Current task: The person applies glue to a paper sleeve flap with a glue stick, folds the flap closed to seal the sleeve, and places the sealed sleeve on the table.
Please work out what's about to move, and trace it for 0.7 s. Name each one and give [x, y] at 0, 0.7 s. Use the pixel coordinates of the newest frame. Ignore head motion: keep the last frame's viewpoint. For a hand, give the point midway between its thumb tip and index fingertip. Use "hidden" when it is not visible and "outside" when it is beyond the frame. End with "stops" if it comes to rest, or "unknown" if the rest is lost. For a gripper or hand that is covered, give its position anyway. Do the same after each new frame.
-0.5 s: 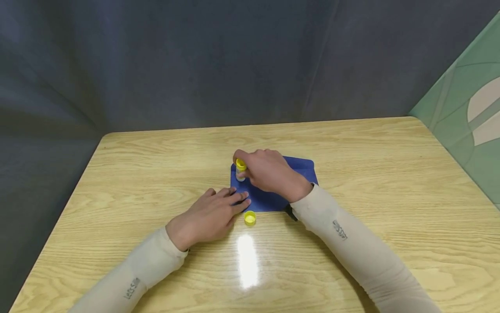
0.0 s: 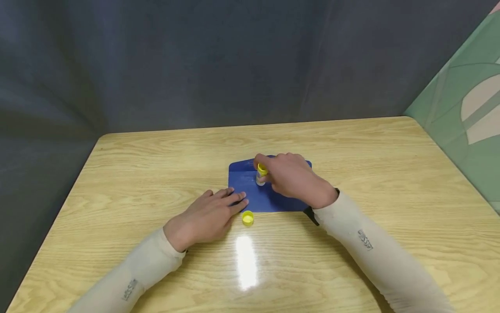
yellow glue stick: [262, 174] [294, 171]
right hand: [265, 176] [300, 173]

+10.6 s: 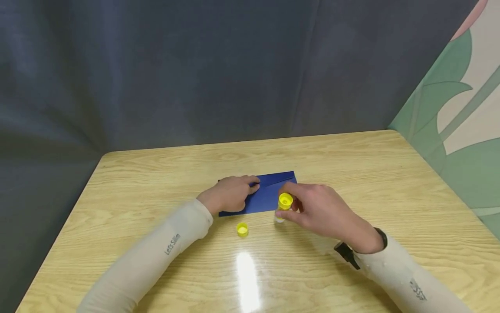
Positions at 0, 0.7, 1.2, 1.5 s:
left hand: [258, 190] [264, 187] [268, 189] [273, 188]

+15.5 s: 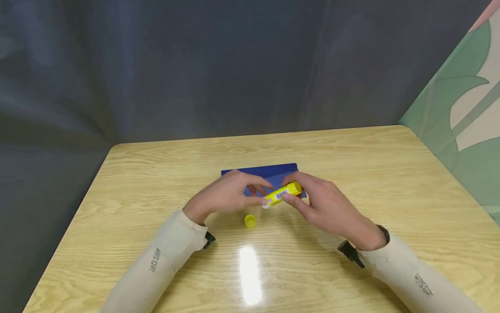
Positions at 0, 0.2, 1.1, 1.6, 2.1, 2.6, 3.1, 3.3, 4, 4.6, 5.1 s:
yellow glue stick cap: [250, 221] [250, 221] [251, 220] [251, 220] [252, 214] [255, 205] [257, 203] stops
left hand: [276, 198] [271, 198] [258, 226] [257, 226] [258, 220] [264, 211] [268, 208] [269, 207] [270, 208] [271, 208] [270, 204]

